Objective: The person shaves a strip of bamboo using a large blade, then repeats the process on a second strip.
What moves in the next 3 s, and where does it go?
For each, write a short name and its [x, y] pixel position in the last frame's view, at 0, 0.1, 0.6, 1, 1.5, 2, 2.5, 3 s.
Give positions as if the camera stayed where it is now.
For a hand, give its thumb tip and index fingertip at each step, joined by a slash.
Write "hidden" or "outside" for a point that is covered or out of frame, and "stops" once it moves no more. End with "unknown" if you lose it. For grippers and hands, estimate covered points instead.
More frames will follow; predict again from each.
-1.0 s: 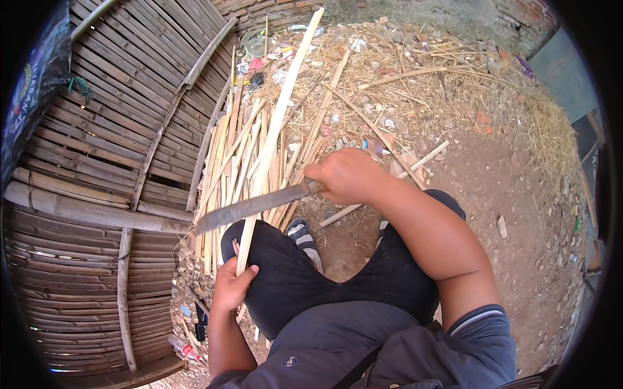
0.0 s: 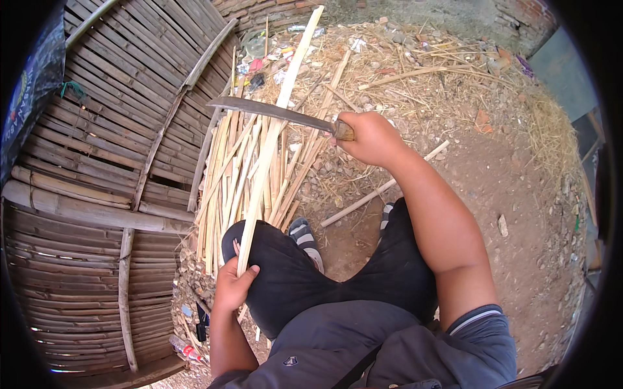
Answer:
large machete with wooden handle: [280, 114] [272, 151] [278, 125] [258, 222] [259, 208] [270, 167] [280, 111] [277, 137]
right hand: [337, 149]/[341, 138] [335, 165]/[335, 151] [336, 152]/[340, 140] [322, 193]/[317, 184] [326, 189]/[322, 178] [330, 174]/[331, 160] [329, 150]/[338, 139] [334, 159]/[337, 148]

